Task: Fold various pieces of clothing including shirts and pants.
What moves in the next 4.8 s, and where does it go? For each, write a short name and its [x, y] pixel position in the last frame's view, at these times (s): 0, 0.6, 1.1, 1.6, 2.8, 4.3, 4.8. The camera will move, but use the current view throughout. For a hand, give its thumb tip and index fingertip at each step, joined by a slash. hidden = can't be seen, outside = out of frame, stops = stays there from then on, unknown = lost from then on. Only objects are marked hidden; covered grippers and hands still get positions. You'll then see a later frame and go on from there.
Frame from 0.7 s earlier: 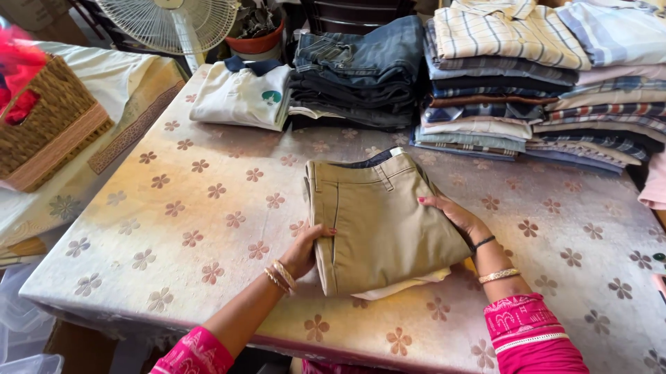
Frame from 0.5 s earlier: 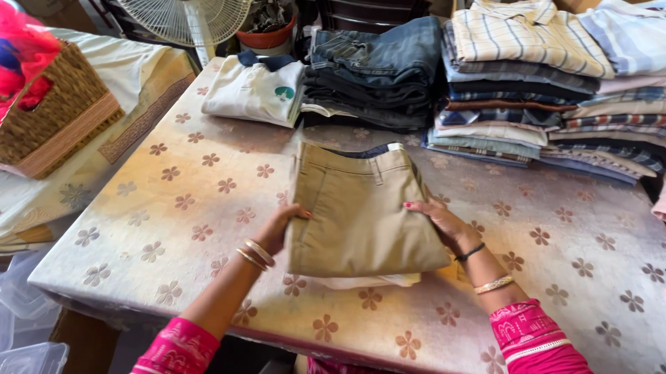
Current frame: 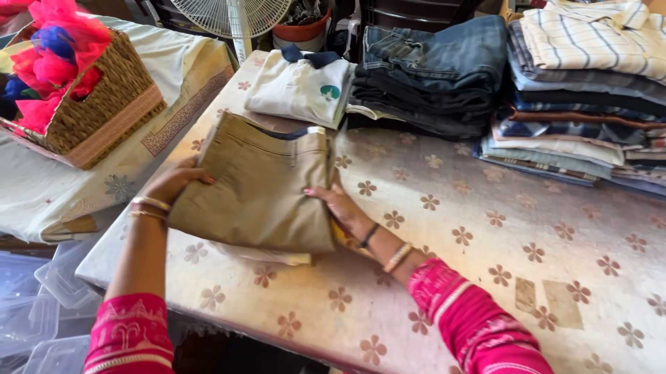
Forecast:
stack of folded khaki and cream pants: [260, 189] [212, 156] [215, 158] [221, 154] [273, 177] [222, 152] [239, 156]
left hand: [211, 178]/[219, 165] [156, 119]/[151, 116] [207, 131]/[172, 120] [193, 148]/[174, 151] [266, 140]/[255, 132] [274, 139]/[258, 116] [269, 144]/[253, 127]
right hand: [308, 191]/[313, 173] [247, 161]/[270, 140] [244, 168]/[282, 134] [260, 164]/[277, 119] [313, 164]/[297, 127] [307, 150]/[306, 127] [370, 241]/[363, 207]

